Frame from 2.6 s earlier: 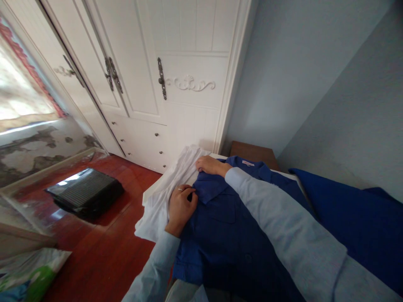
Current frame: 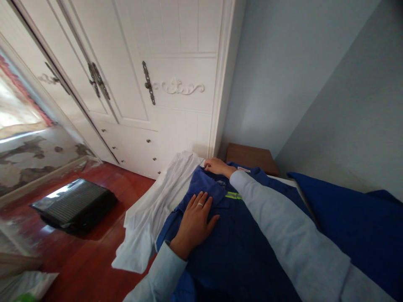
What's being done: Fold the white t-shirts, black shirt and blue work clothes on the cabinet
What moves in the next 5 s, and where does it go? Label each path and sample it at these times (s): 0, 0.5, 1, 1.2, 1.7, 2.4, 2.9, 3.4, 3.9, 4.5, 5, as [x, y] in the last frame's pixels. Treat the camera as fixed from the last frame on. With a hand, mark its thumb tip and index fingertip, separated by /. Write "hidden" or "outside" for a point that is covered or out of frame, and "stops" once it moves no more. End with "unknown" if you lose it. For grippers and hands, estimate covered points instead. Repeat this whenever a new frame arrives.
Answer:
left hand: [217, 216]/[212, 198] [215, 215]/[213, 199] [215, 214]/[213, 200] [215, 214]/[214, 200] [215, 214]/[214, 199] [215, 214]/[215, 198] [221, 217]/[215, 196] [225, 208]/[220, 189] [225, 206]/[220, 188] [221, 203]/[218, 189] [222, 203]/[220, 190]
right hand: [205, 169]/[204, 168] [203, 170]/[201, 170] [204, 166]/[202, 168] [202, 165]/[200, 167] [208, 166]/[205, 167] [210, 167]/[208, 166] [249, 182]/[252, 170] [256, 180]/[263, 169] [272, 238]/[265, 213] [271, 233]/[265, 213] [272, 233]/[265, 213]

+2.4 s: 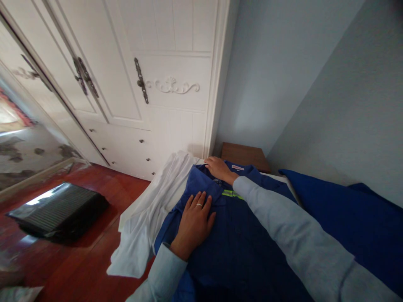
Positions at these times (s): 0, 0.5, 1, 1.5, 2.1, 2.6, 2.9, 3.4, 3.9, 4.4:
left hand: [213, 213]/[212, 197] [218, 216]/[213, 195] [223, 207]/[217, 188] [222, 205]/[217, 187] stops
right hand: [206, 167]/[204, 165] [245, 180]/[247, 168] [251, 178]/[257, 168] [268, 233]/[260, 210] stops

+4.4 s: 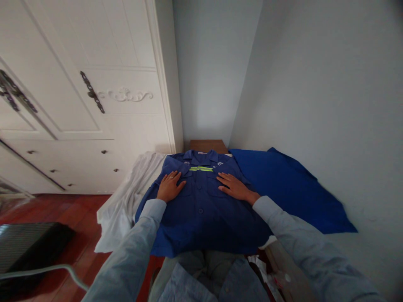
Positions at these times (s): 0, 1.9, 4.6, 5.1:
dark blue work shirt with reflective stripe: [201, 202] [201, 202] [201, 224] [206, 199]
right hand: [218, 188]/[215, 178] [249, 252]/[246, 248] [322, 276]/[307, 255] [280, 183]/[275, 179]

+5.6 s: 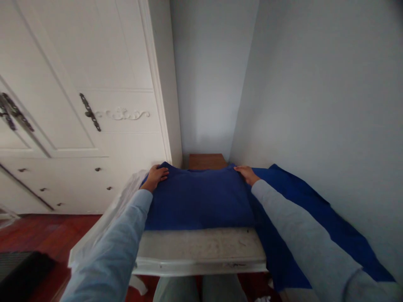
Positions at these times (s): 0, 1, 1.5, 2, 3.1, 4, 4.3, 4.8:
left hand: [168, 167]/[165, 165] [161, 181]/[155, 175] [142, 214]/[136, 205] [139, 215]/[133, 205] [182, 182]/[177, 174] stops
right hand: [231, 166]/[234, 168] [238, 176]/[241, 174] [257, 218]/[255, 206] [266, 220]/[263, 210] [209, 180]/[212, 173] [219, 177]/[224, 170] stops

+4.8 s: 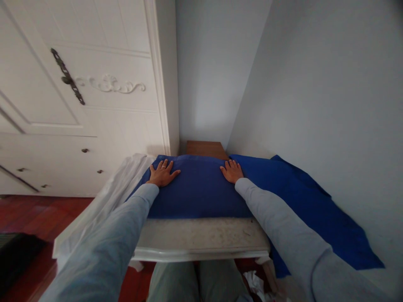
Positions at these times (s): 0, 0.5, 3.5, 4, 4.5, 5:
left hand: [179, 169]/[173, 161] [160, 175]/[156, 166] [205, 196]/[203, 185] [248, 218]/[250, 206] [234, 190]/[235, 194] [236, 195]/[239, 193]
right hand: [221, 166]/[226, 162] [221, 167]/[226, 162] outside unknown

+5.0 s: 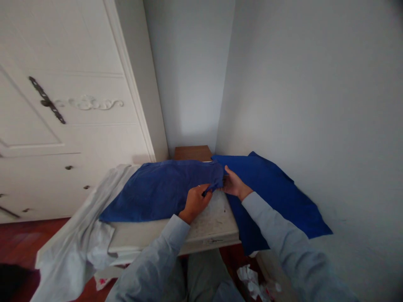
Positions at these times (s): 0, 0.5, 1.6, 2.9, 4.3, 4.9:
dark blue work shirt with reflective stripe: [169, 190] [182, 197] [182, 195] [301, 207] [254, 194] [262, 192]
left hand: [209, 191]/[213, 189] [168, 223]/[160, 208] [128, 195]/[122, 191] [240, 152]/[241, 149] [221, 155]/[219, 153] [235, 180]/[232, 181]
right hand: [225, 167]/[215, 173] [210, 169]/[209, 170] [207, 165]/[205, 168] [366, 198]/[347, 182] [302, 208]/[297, 205] [280, 215]/[273, 210]

